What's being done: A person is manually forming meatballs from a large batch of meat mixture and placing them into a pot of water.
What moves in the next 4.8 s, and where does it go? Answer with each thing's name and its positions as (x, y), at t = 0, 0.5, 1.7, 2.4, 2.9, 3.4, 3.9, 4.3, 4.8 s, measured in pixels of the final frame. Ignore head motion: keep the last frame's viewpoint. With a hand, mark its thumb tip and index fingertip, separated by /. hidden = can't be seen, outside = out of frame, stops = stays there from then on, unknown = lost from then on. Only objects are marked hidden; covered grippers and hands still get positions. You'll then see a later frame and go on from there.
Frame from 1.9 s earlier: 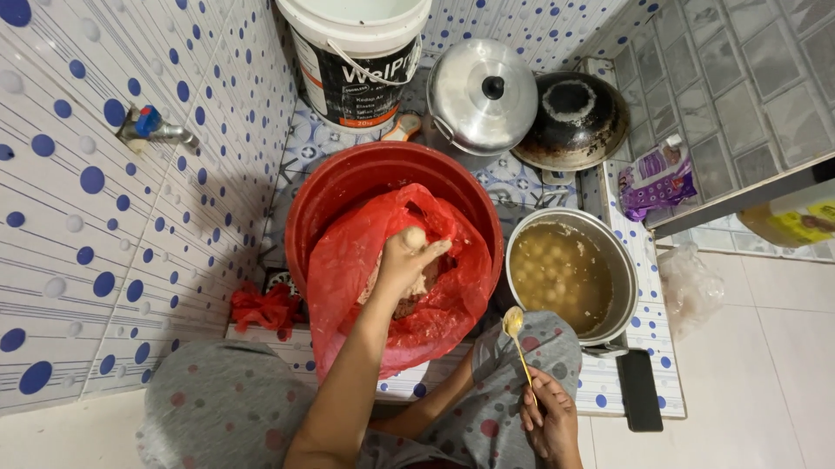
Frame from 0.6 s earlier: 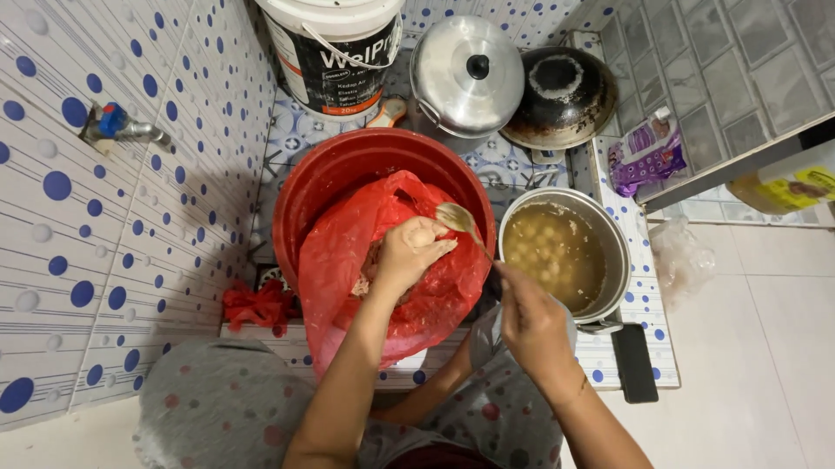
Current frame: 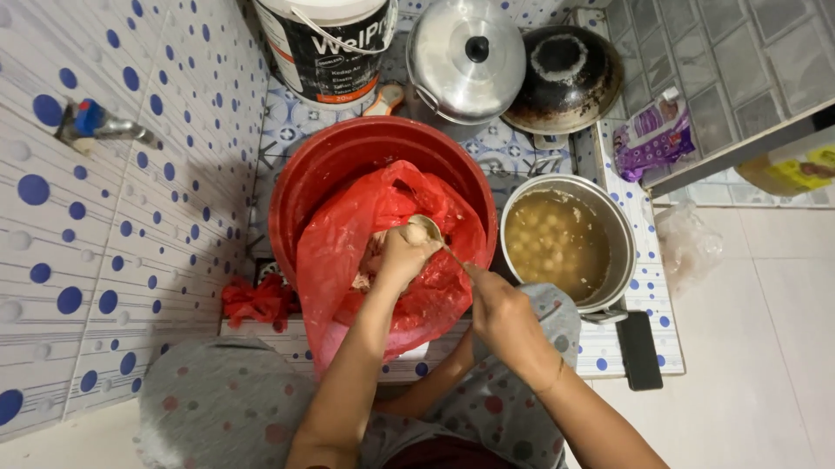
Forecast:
gold metal spoon: (444, 246) (504, 260) (614, 241) (609, 242) (613, 244) (610, 248) (604, 246) (618, 242) (595, 217)
handful of meat paste: hidden hidden hidden hidden (406, 250) (382, 293) (327, 375) (345, 323) (398, 319)
raw meatball: (415, 233) (488, 240) (562, 252) hidden hidden hidden hidden hidden hidden
left hand: (439, 249)/(429, 244) (413, 261)/(413, 262) (409, 261)/(394, 250) (401, 270)/(381, 264) (406, 231)/(403, 229) (350, 245)/(374, 295) (254, 338)/(333, 346) (342, 278)/(336, 283) (419, 273)/(384, 312)
right hand: (473, 287)/(458, 269) (536, 286)/(528, 285) (623, 269)/(619, 261) (620, 270)/(615, 262) (621, 276)/(616, 267) (618, 275)/(613, 267) (615, 272)/(610, 263) (624, 265)/(617, 256) (593, 251)/(584, 238)

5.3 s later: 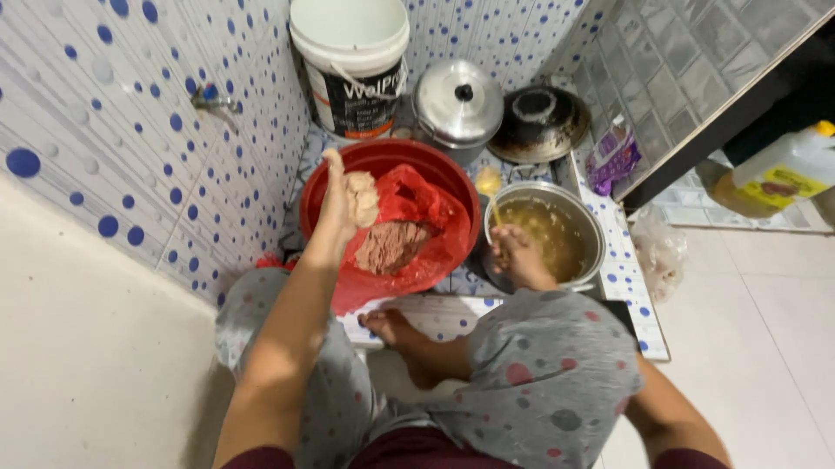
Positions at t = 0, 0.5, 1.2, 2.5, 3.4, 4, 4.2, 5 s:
gold metal spoon: (493, 199) (572, 247) (498, 217) (458, 153) (456, 162) (447, 163) (441, 162) (439, 204)
handful of meat paste: (361, 198) (417, 203) (413, 208) (410, 186) (413, 197) (414, 205) (415, 202) hidden
raw meatball: hidden hidden hidden hidden (411, 188) (413, 193) (414, 189) (424, 213)
left hand: (329, 151)/(361, 190) (431, 179)/(413, 178) (434, 184)/(427, 178) (417, 163)/(418, 176) (435, 187)/(428, 181) (430, 183)/(428, 187) (435, 186)/(431, 174) (418, 221)/(421, 223)
right hand: (501, 229)/(496, 227) (579, 278)/(572, 277) (515, 237)/(508, 242) (475, 172)/(467, 176) (475, 181)/(465, 185) (467, 182)/(461, 183) (460, 182)/(454, 174) (459, 216)/(452, 218)

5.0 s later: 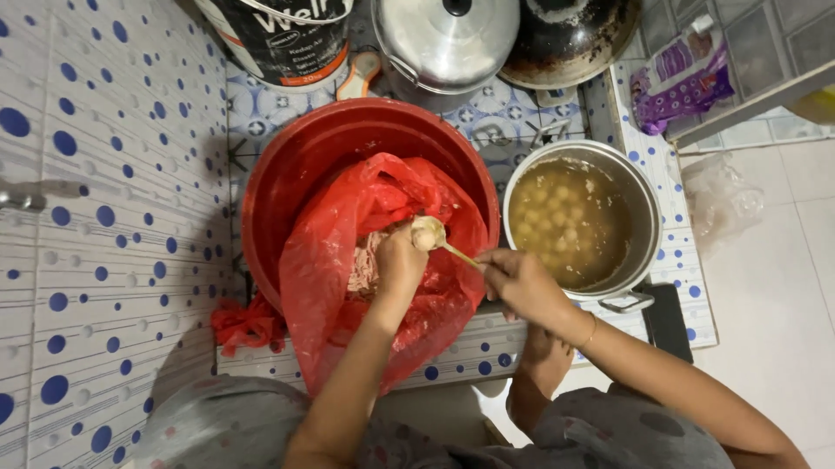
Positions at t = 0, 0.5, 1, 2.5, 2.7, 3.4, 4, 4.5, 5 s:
gold metal spoon: (450, 248) (609, 233) hidden (575, 233) (579, 229) (525, 213) (492, 230) stops
handful of meat paste: hidden hidden hidden (398, 282) (400, 282) (406, 300) (407, 289) (403, 271) (412, 286)
raw meatball: (424, 236) (587, 204) hidden hidden hidden hidden hidden hidden hidden
raw meatball: hidden hidden hidden hidden hidden (377, 261) (394, 256) (394, 248) (390, 259)
left hand: (415, 237)/(419, 237) (416, 240)/(409, 238) (397, 276)/(375, 243) (416, 255)/(398, 253) (395, 246)/(386, 263) (435, 267)/(414, 266) (431, 258)/(420, 242) (411, 244)/(402, 258) (426, 261)/(416, 267)
right hand: (483, 269)/(472, 265) (615, 237)/(612, 233) (634, 249)/(634, 246) (596, 261)/(595, 249) (603, 259)/(602, 248) (556, 238)/(547, 231) (533, 264)/(520, 252) stops

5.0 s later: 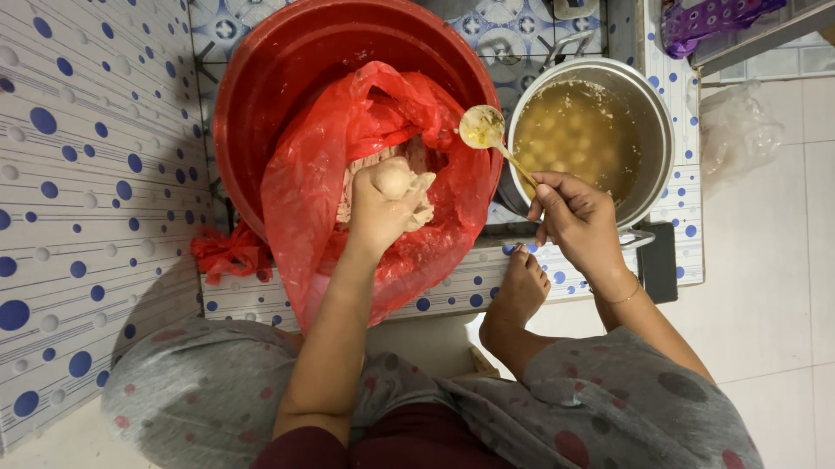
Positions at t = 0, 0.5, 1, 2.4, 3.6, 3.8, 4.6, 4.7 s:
gold metal spoon: (505, 151) (505, 151) (481, 148) (482, 175) (451, 214) (464, 212) stops
handful of meat paste: (416, 208) (416, 210) (414, 198) (406, 190) (426, 194) (427, 182) (415, 188) (417, 185)
raw meatball: (393, 179) (404, 176) (406, 172) (456, 151) hidden hidden hidden hidden
left hand: (432, 181)/(421, 188) (440, 176)/(433, 163) (426, 169)/(418, 177) (408, 182)/(407, 187) (423, 167)/(416, 152) (466, 191)/(452, 166) (419, 160)/(409, 170) (393, 152)/(411, 167)
right hand: (543, 187)/(530, 177) (543, 188)/(530, 178) (529, 189)/(514, 178) (526, 202)/(513, 203) (494, 225)/(477, 225) (497, 221)/(480, 224) (504, 232)/(489, 231) (506, 230)/(493, 228)

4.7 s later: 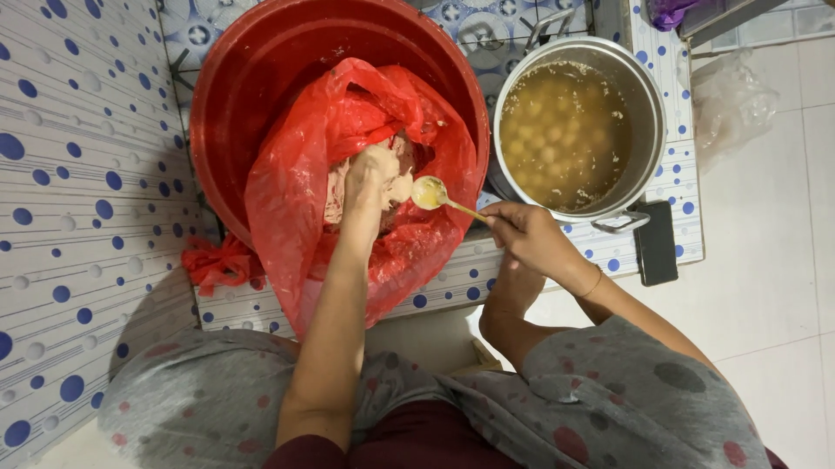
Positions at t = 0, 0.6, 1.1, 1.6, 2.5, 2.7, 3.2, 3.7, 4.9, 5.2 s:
gold metal spoon: (453, 205) (454, 201) (456, 197) (457, 194) (464, 185) (464, 183) (467, 138) (431, 158) (595, 144) (556, 122)
handful of meat paste: (397, 182) (402, 203) (403, 197) (403, 202) (403, 203) (406, 206) (400, 200) (409, 210) (395, 184) (399, 188)
raw meatball: (378, 159) (371, 170) (385, 172) (387, 170) (387, 174) (389, 175) (381, 175) (386, 178) (571, 135) (571, 126)
left hand: (368, 151)/(389, 164) (410, 177)/(394, 173) (409, 163)/(409, 172) (418, 176)/(402, 180) (419, 167)/(411, 171) (423, 180)/(412, 171) (412, 166)/(408, 170) (428, 183)/(416, 186) (403, 185)/(399, 189) (419, 179)/(401, 193)
right hand: (493, 221)/(479, 220) (494, 219)/(480, 216) (497, 216)/(484, 210) (498, 214)/(485, 211) (504, 208)/(491, 201) (504, 207)/(491, 200) (517, 175)/(502, 162) (489, 204)/(477, 190) (609, 162)/(607, 158) (581, 158)/(573, 153)

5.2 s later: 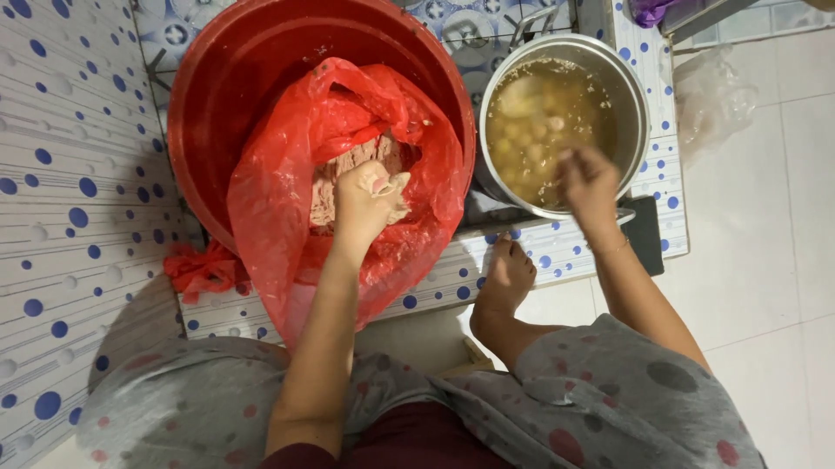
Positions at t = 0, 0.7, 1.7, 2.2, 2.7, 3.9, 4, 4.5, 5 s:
gold metal spoon: (540, 120) (437, 207) (446, 212) (446, 209) (447, 209) (446, 207) (446, 207) (453, 191) (434, 154)
handful of meat paste: (384, 189) (395, 179) (371, 187) (382, 202) stops
left hand: (404, 179)/(385, 193) (431, 185)/(420, 174) (364, 150)/(372, 177) (401, 173)/(383, 183) (405, 175)/(397, 170) (412, 186)/(398, 183) (402, 180)/(397, 176) (403, 186)/(392, 188) (418, 179)/(401, 164)
right hand: (565, 156)/(557, 150) (478, 220)/(462, 221) (488, 224)/(476, 223) (487, 224)/(476, 222) (488, 224)/(475, 222) (489, 224)/(475, 222) (489, 224)/(475, 222) (495, 212)/(482, 205) (486, 191)/(473, 177)

